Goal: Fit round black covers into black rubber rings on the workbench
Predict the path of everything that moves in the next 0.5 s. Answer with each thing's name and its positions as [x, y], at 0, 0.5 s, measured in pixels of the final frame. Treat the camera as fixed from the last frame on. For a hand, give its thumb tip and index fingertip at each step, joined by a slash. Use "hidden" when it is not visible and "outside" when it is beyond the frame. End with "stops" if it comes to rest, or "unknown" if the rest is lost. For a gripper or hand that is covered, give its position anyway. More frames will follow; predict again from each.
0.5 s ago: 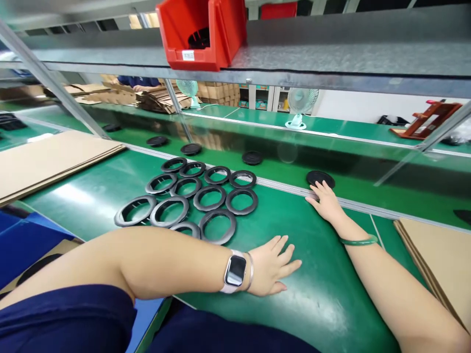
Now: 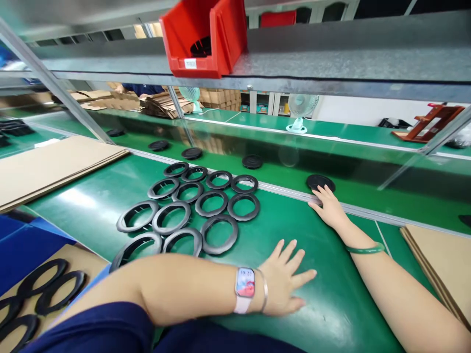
left hand: [311, 311]/[319, 275] [327, 313]/[346, 308]

